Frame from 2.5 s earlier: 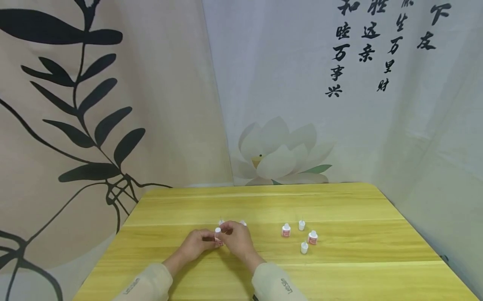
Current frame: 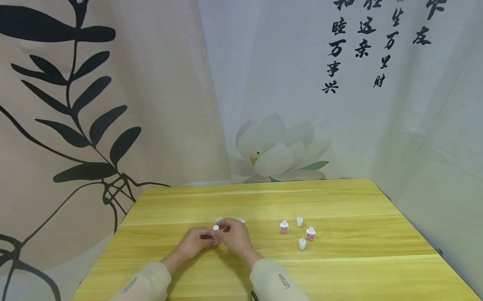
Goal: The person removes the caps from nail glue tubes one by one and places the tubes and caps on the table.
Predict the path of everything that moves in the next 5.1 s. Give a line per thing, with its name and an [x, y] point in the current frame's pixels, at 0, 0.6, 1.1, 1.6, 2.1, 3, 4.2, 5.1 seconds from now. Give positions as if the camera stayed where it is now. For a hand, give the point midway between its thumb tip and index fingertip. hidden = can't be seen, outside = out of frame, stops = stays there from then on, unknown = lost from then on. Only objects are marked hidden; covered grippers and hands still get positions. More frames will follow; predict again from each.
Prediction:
white nail glue cap with brush: [216, 229] [216, 229] [216, 229] [216, 229] [216, 228] [218, 223] [223, 220] [226, 219]
right hand: [210, 229] [210, 230] [211, 230] [211, 231] [210, 228] [212, 224] [216, 219] [219, 220]

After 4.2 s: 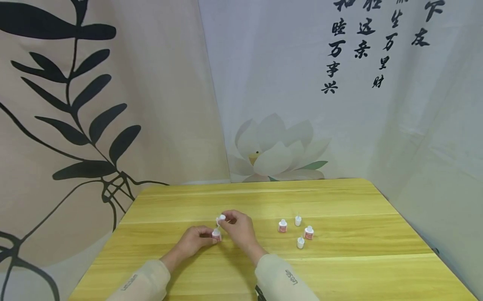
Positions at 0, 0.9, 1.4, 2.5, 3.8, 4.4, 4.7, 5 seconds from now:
white nail glue cap with brush: [222, 218] [225, 218] [231, 216] [237, 216] [240, 215] stops
right hand: [216, 218] [219, 218] [224, 216] [232, 214] stops

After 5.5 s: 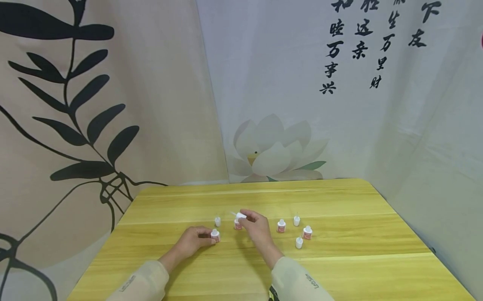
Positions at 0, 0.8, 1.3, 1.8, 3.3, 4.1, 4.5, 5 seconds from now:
white nail glue cap with brush: [241, 216] [242, 217] [242, 216] [243, 216] [243, 217] [244, 220] [244, 222] [243, 225]
right hand: [235, 215] [235, 215] [235, 215] [236, 215] [236, 216] [238, 221] [236, 223] [236, 227]

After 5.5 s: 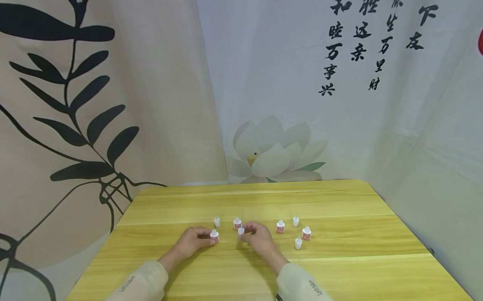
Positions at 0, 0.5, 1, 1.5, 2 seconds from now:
white nail glue cap with brush: [241, 232] [241, 235] [240, 239] stops
right hand: [235, 233] [235, 238] [234, 242] stops

